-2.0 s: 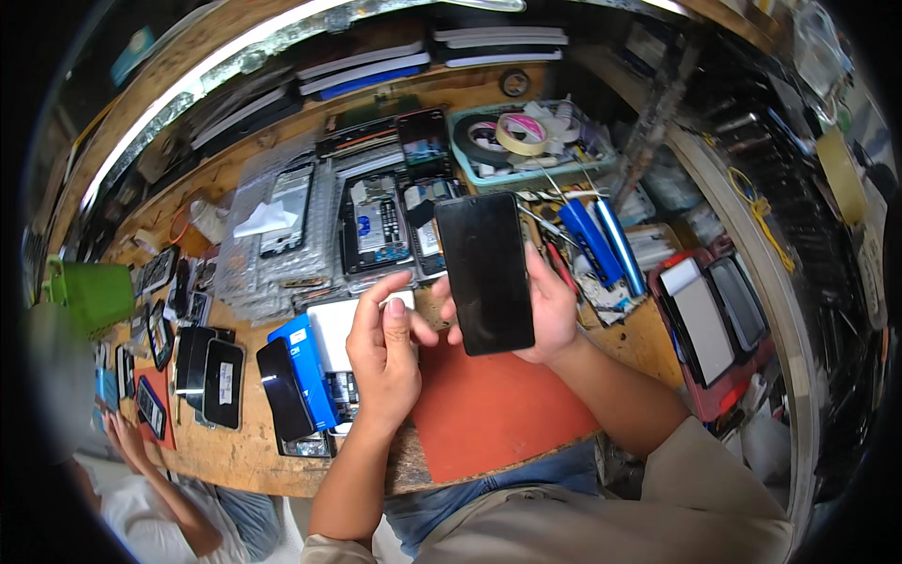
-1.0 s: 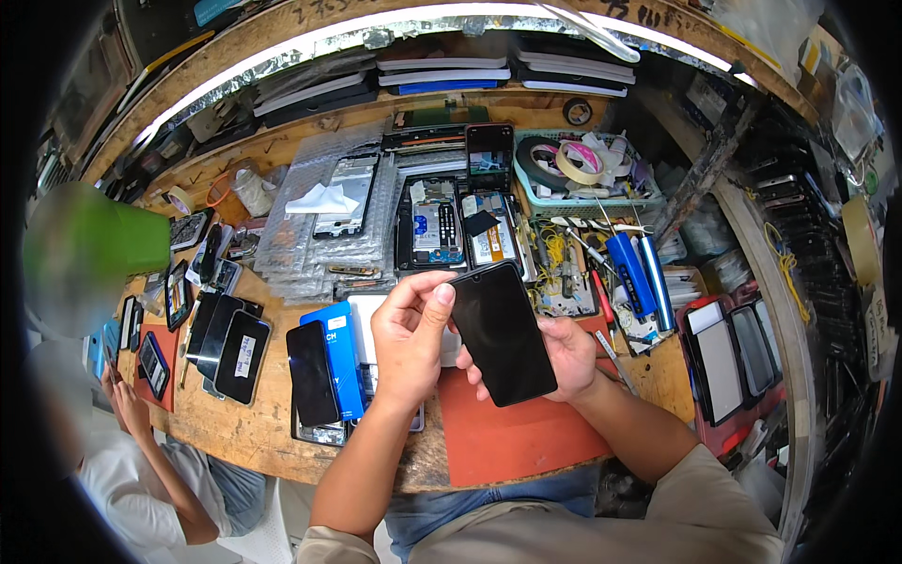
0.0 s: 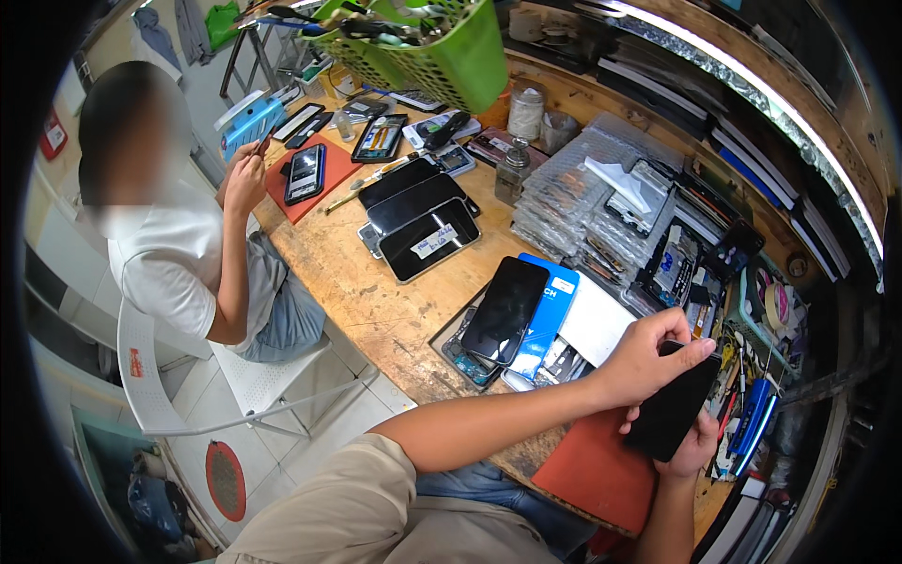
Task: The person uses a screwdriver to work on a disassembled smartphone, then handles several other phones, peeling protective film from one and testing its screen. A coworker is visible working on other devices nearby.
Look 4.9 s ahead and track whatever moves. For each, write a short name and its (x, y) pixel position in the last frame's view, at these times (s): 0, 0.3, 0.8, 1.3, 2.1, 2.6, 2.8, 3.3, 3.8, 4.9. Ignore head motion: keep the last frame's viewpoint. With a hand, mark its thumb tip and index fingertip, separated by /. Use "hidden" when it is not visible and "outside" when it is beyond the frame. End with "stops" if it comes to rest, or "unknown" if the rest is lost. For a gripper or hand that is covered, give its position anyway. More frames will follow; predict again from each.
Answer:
white smartphone with blue writing on its back: (672, 400) (673, 402) (673, 404) (691, 386) (690, 385) (687, 386) (688, 384) (707, 359) (685, 350) (704, 327)
left hand: (709, 344)/(685, 348) (706, 342)/(687, 348) (689, 336)/(678, 356) (682, 346)/(681, 334) (680, 346)/(676, 332) unknown
right hand: (710, 408)/(660, 380) (710, 409)/(666, 384) (700, 412)/(655, 379) (717, 397)/(675, 362) (715, 396)/(674, 364) (715, 396)/(674, 363) (714, 397)/(673, 363) (685, 395)/(716, 354) (705, 379)/(690, 363) (706, 383)/(689, 376)

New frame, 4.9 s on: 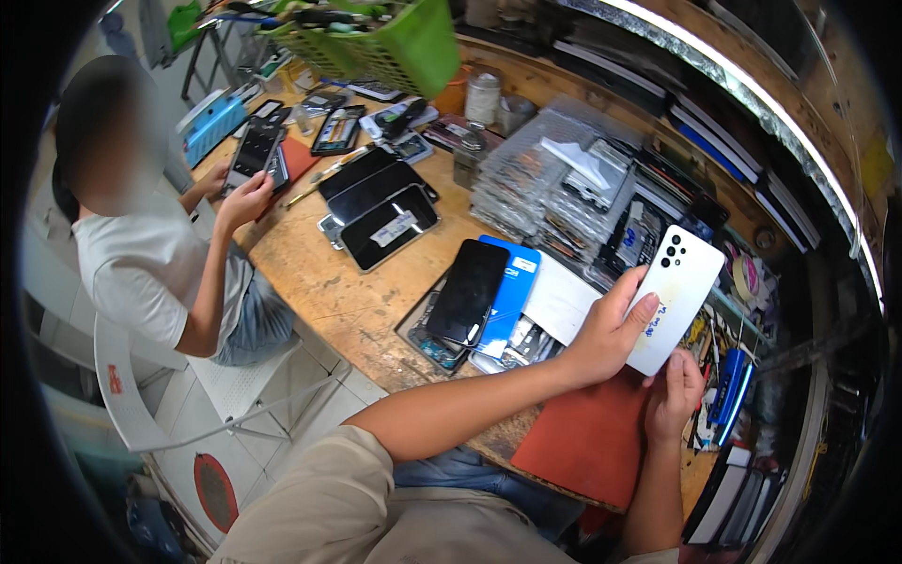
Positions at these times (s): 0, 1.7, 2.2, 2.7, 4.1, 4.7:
white smartphone with blue writing on its back: (671, 299) (401, 281) stops
left hand: (652, 295)/(657, 275) (322, 309)/(324, 284) unknown
right hand: (679, 355)/(660, 349) (628, 360)/(627, 359) (626, 358)/(625, 357) (623, 357)/(620, 354) (619, 367)/(619, 362) (621, 368)/(619, 365)

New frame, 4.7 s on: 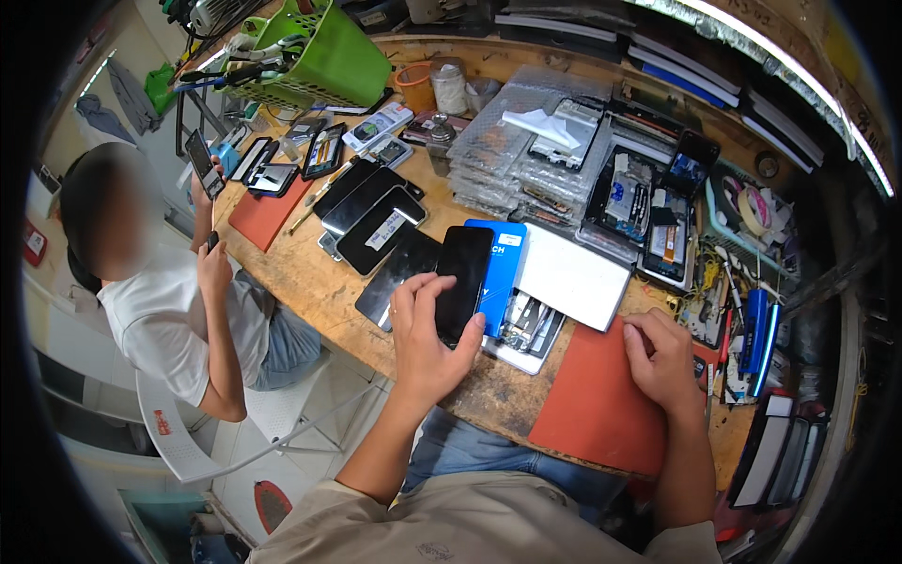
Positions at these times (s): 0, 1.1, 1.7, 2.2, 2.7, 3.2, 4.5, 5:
left hand: (474, 323)/(456, 293) (420, 329)/(427, 319) (286, 193)/(266, 185) (266, 189)/(256, 183) (254, 197)/(254, 181) (252, 192)/(263, 179) (256, 193)/(257, 181) (250, 194)/(252, 196)
right hand: (631, 328)/(629, 325) (627, 334)/(627, 326) (637, 349)/(632, 342) (568, 424)/(567, 420) (572, 418)/(572, 416) (573, 424)/(574, 421) (578, 426)/(580, 430) (565, 424)/(567, 427)

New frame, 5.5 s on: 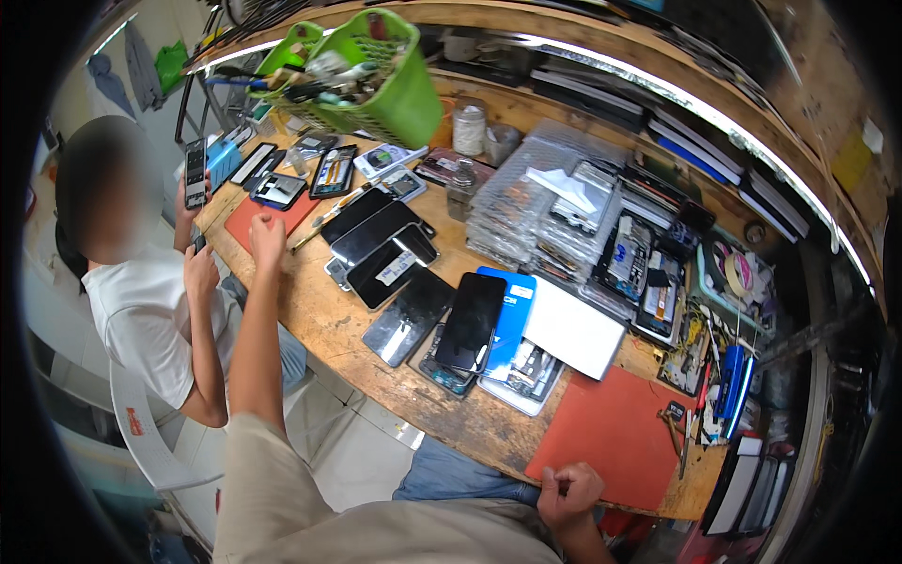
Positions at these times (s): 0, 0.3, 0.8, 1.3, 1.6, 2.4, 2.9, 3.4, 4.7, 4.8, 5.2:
white smartphone with blue writing on its back: (409, 316) (409, 316) (409, 316) (409, 316) (409, 316) (409, 316) (409, 316) (409, 316) (377, 296) (419, 303) (667, 314)
blue box with a black phone screen on top: (485, 321) (485, 321) (494, 308) (410, 268) (507, 303) (557, 327) (407, 262) (481, 294) (474, 306) stops
left hand: (275, 222)/(269, 220) (302, 262)/(303, 259) (512, 340)/(470, 268) (431, 291)/(398, 224) (489, 337)/(498, 258) (521, 363)/(555, 289) (413, 310)/(383, 228) (486, 327)/(455, 260) (336, 305)/(355, 312) (368, 312)/(390, 318) (620, 304)/(623, 309)
right hand: (543, 469)/(553, 477) (564, 459)/(570, 450) (623, 373)/(627, 375) (616, 373)/(621, 371) (594, 385)/(598, 377) (617, 366)/(629, 348) (607, 377)/(612, 366) (607, 377)/(612, 367) (605, 375)/(611, 365) (604, 371)/(614, 364) (685, 341)/(668, 357)

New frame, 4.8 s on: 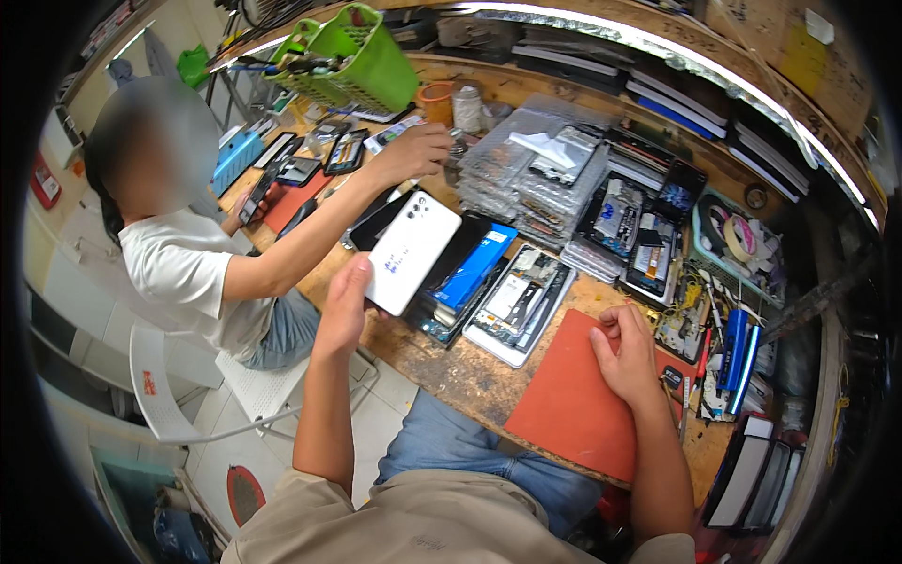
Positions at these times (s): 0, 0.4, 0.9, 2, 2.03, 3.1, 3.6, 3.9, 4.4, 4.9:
white smartphone with blue writing on its back: (409, 252) (676, 262) (667, 295) (626, 354) stops
left hand: (363, 261)/(385, 270) (596, 247)/(605, 258) (611, 305)/(614, 298) (629, 331)/(635, 321) (628, 332)/(633, 321) (627, 326)/(628, 317) (627, 332)/(630, 321) (626, 321)/(631, 300) (627, 318)/(634, 274) (621, 319)/(634, 279)
right hand: (597, 331)/(606, 324) (680, 299)/(661, 316) (697, 303)/(679, 324) (646, 316)/(636, 339) (642, 316)/(635, 338) (635, 318)/(633, 332) (634, 325)/(633, 339) (639, 321)/(629, 320) (641, 319)/(631, 316) (623, 328)/(619, 321)

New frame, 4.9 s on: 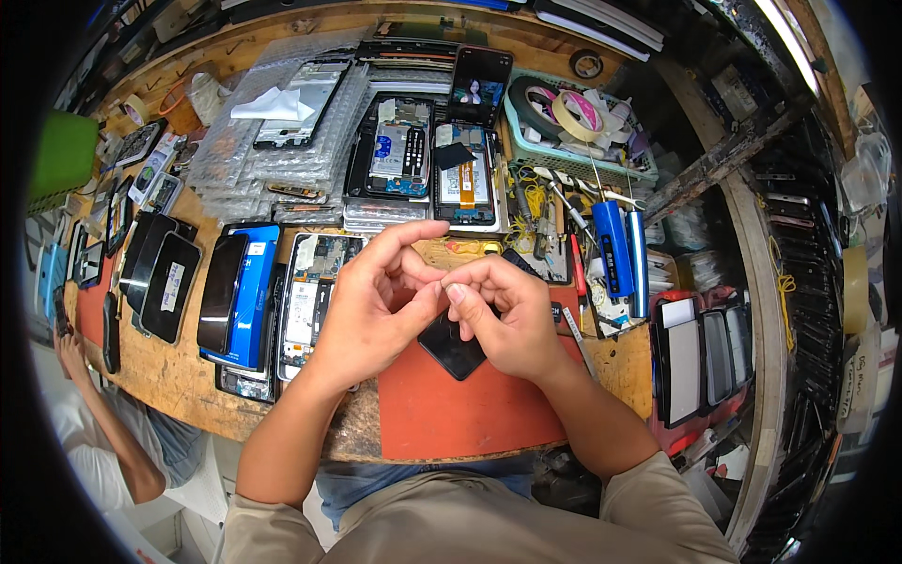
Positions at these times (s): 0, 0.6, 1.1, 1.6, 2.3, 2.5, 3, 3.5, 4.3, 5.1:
white smartphone with blue writing on its back: (458, 344) (458, 344) (458, 344) (458, 344) (458, 344) (458, 344) (458, 344) (448, 319) (200, 339) (215, 379)
teal iPhone with a white label on its screen: (169, 288) (169, 288) (169, 288) (169, 288) (169, 288) (169, 288) (169, 288) (169, 288) (169, 288) (197, 315)
left hand: (442, 285)/(439, 225) (438, 281)/(435, 220) (448, 292)/(450, 240) (429, 260)/(429, 234) (481, 312)/(473, 263) (477, 293)/(472, 241) (485, 296)/(467, 246) (476, 354)/(456, 297) (211, 364)/(184, 348) (182, 316)/(170, 306)
right hand: (452, 291)/(444, 283) (453, 288)/(445, 283) (458, 300)/(449, 291) (519, 246)/(501, 265) (505, 262)/(480, 298) (509, 258)/(493, 284) (610, 290)/(609, 267) (540, 367)/(549, 349) (481, 386)/(482, 384) (482, 391)/(483, 390)

